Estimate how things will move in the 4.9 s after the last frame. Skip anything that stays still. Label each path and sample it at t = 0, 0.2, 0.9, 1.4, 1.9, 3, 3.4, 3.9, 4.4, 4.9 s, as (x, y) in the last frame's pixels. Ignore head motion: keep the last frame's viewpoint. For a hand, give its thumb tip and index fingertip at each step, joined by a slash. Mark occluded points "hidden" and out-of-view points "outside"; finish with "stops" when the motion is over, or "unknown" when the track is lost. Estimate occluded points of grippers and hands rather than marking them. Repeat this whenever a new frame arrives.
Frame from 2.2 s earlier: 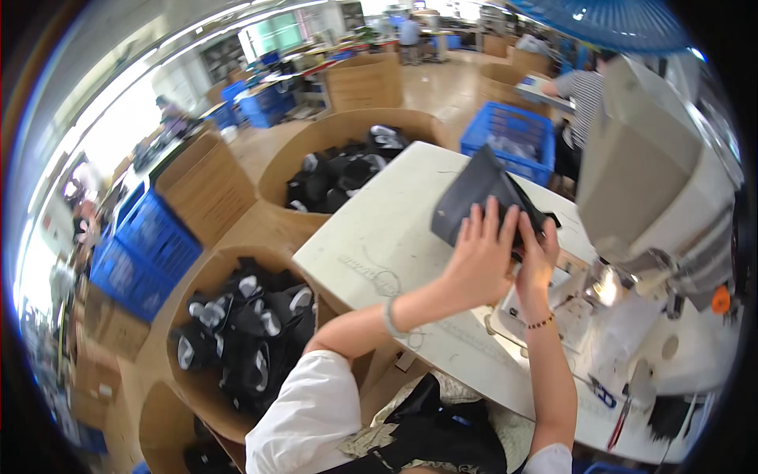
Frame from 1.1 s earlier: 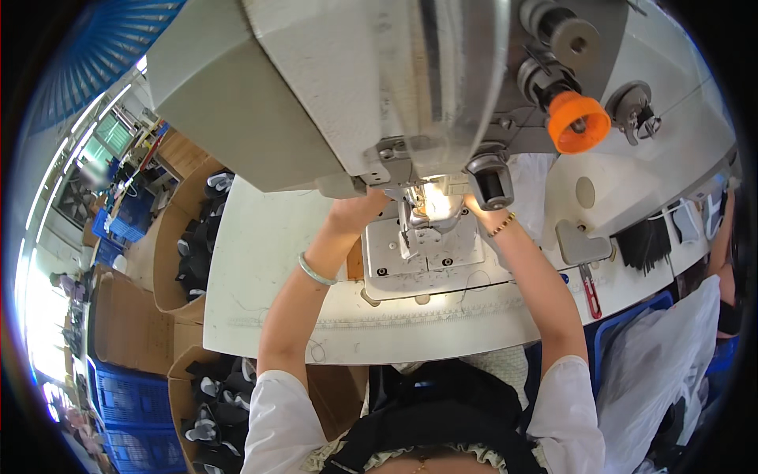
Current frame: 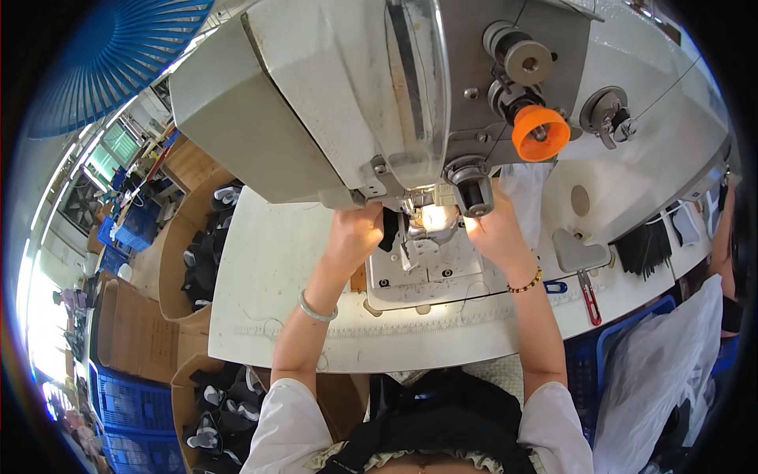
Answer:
black and gray shoe upper: (390, 228) (391, 230) (394, 232) (398, 230) (396, 232) (404, 230) (412, 229) (416, 232) (418, 238) (421, 241)
left hand: (374, 209)/(384, 203) (372, 218)/(384, 206) (371, 232)/(385, 211) (373, 233)/(387, 206) (382, 228)/(386, 210) (379, 241)/(391, 217) (377, 241)/(392, 216) (382, 239)/(392, 215) (384, 249)/(395, 218) (383, 251)/(395, 223)
right hand: (462, 209)/(449, 196) (459, 216)/(447, 205) (466, 223)/(454, 213) (469, 223)/(455, 214) (467, 220)/(455, 207) (470, 242)/(458, 233) (460, 234)/(452, 219) (460, 237)/(457, 228) (474, 244)/(442, 231) (478, 248)/(441, 234)

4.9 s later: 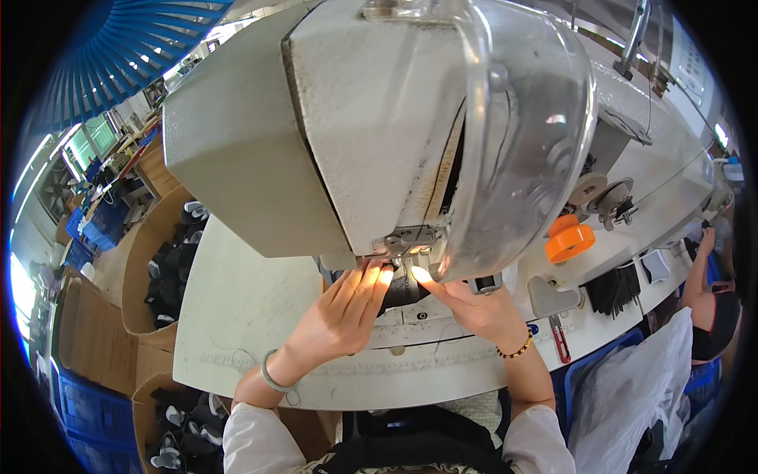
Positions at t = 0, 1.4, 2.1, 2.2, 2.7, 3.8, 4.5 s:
black and gray shoe upper: (403, 288) (401, 288) (399, 283) (399, 282) (379, 281) (373, 279) hidden
left hand: (365, 296)/(380, 271) (359, 292)/(379, 273) (362, 281)/(376, 267) (363, 280)/(376, 268) (357, 274)/(370, 262) (356, 263)/(358, 264) (334, 235)/(348, 222)
right hand: (457, 295)/(423, 282) (442, 299)/(443, 286) (451, 291)/(451, 289) (450, 290)/(449, 287) (449, 280)/(445, 273) (443, 265)/(446, 248) (421, 221)/(421, 215)

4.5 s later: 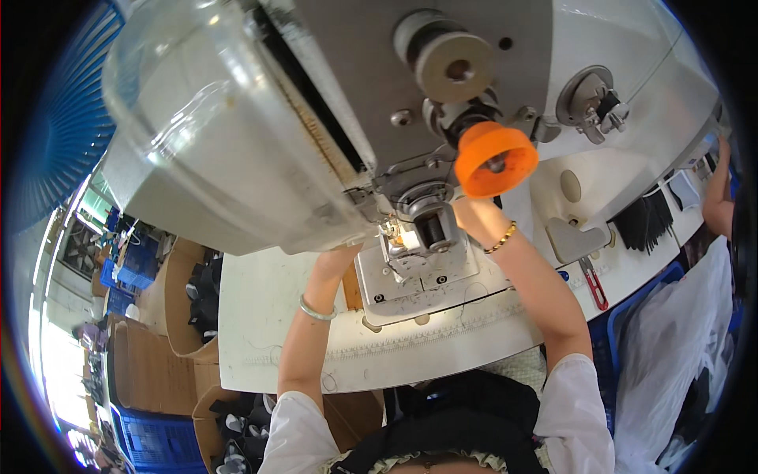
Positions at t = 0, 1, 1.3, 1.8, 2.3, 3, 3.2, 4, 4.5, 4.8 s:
black and gray shoe upper: hidden (385, 237) (387, 235) (403, 250) (406, 254) (408, 254) (408, 253) (406, 250) (399, 255) (394, 249)
left hand: (338, 217)/(349, 200) (363, 247)/(368, 232) (367, 251)/(377, 230) (365, 264)/(382, 238) (365, 266)/(382, 243) (363, 268)/(381, 241) (367, 269)/(383, 243) (367, 262)/(381, 235) (375, 257)/(382, 252) (370, 253)/(381, 245)
right hand: (415, 183)/(415, 176) (445, 218)/(434, 209) (453, 219)/(444, 213) (452, 226)/(442, 219) (456, 231)/(457, 230) (461, 236)/(456, 230) (461, 236)/(456, 231) (459, 232)/(447, 221) (455, 235)/(443, 226) (452, 231)/(437, 218)

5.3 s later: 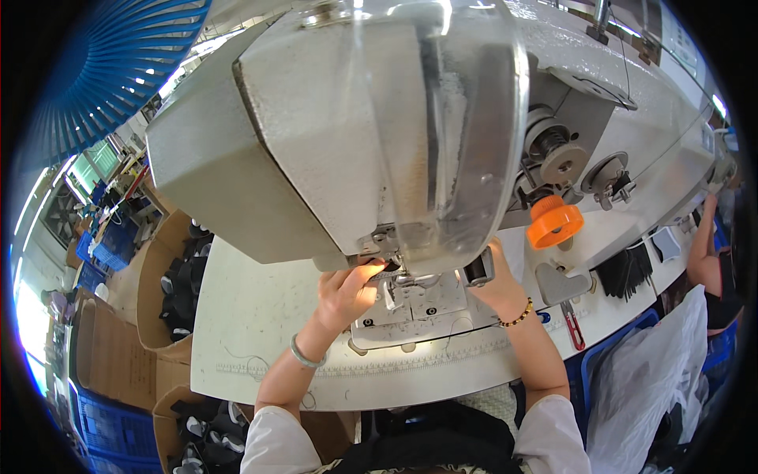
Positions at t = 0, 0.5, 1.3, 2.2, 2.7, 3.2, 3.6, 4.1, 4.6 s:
black and gray shoe upper: (390, 267) (384, 259) (376, 262) (318, 371) (380, 391) (377, 396) (375, 384) (363, 383) (358, 393)
blue-handled thread snips: (544, 318) (544, 318) (544, 318) (520, 323) (438, 329) (416, 312) (411, 338) (360, 343) (332, 342)
left hand: (363, 275)/(378, 265) (368, 265)/(377, 257) (369, 260)/(371, 255) (271, 309)/(269, 313) (361, 324)/(364, 319) (364, 322)/(351, 333) (348, 299)/(361, 303) (316, 361)/(315, 340) (318, 362)/(323, 347)
right hand: (454, 265)/(439, 244) (451, 257)/(446, 244) (446, 260)/(447, 253) (533, 331)/(533, 317) (446, 339)/(443, 308) (424, 323)/(429, 299) (416, 351)/(417, 325) (378, 361)/(367, 326) (348, 356)/(344, 330)

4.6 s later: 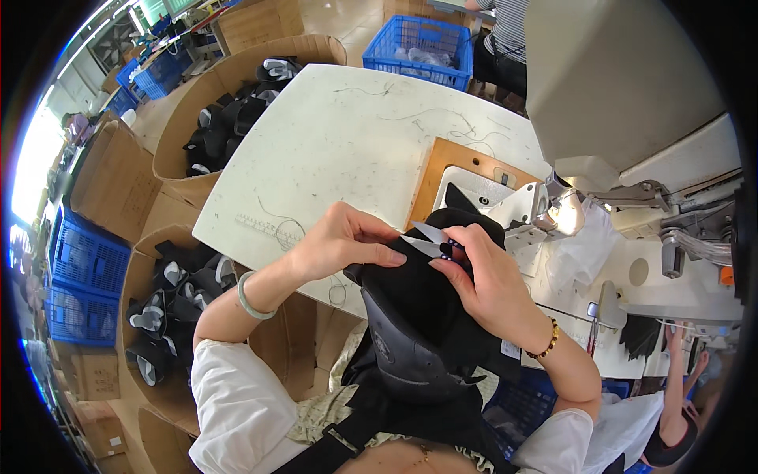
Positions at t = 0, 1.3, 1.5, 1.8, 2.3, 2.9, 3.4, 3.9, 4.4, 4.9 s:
black and gray shoe upper: (420, 314) (244, 92) hidden hidden hidden hidden hidden hidden hidden hidden
black and gray shoe upper: hidden hidden hidden hidden hidden (174, 323) (320, 188) (358, 217) (358, 223) (362, 179)
blue-handled thread snips: (441, 246) (580, 315) (553, 282) (558, 293) (564, 308) stops
left hand: (394, 260)/(403, 244) (231, 155)/(238, 162) (217, 209)/(215, 205) (211, 318)/(210, 318) (201, 307)/(196, 297) (154, 304)/(152, 308) (237, 138)/(246, 151) (321, 189)/(316, 137) (307, 249)/(299, 174) (304, 194)/(294, 186)
right hand: (437, 268)/(449, 238) (560, 329)/(576, 296) (546, 294)/(555, 271) (558, 304)/(568, 288) (512, 321)/(509, 305) (472, 313)/(463, 298) (392, 266)/(398, 211) (414, 206)/(416, 165) (401, 243)/(432, 184) (404, 228)/(430, 177)

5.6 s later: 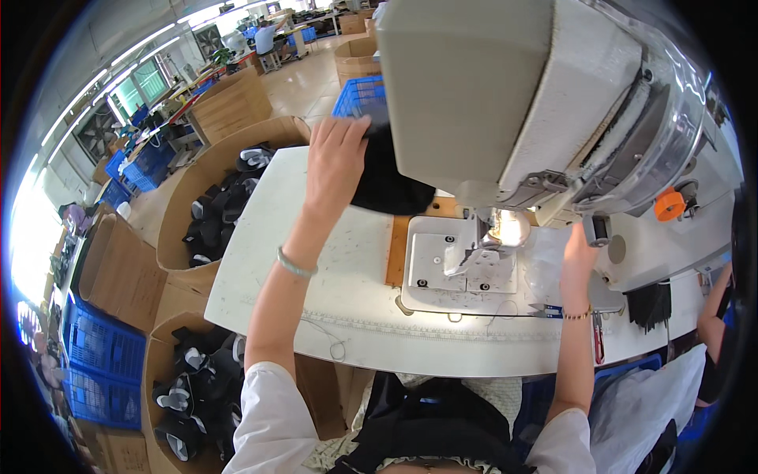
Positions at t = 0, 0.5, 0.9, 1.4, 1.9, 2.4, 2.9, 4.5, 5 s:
black and gray shoe upper: (385, 172) (444, 214) (446, 216) (448, 220) (450, 225) (450, 226) (457, 231) (476, 242) (478, 253)
left hand: (366, 140)/(372, 121) (439, 183)/(451, 174) (462, 193)/(474, 176) (440, 183)/(456, 169) (450, 192)/(459, 175) (436, 209)/(441, 196) (431, 216)/(437, 210) (448, 239)/(463, 218) (446, 248)/(469, 224)
right hand: (571, 213)/(578, 200) (504, 191)/(505, 176) (513, 206)/(519, 184) (515, 214)/(527, 195) (523, 211)/(532, 206) (520, 228)/(519, 208) (518, 237)/(516, 224) (513, 260)/(508, 251) (522, 272)/(497, 259)

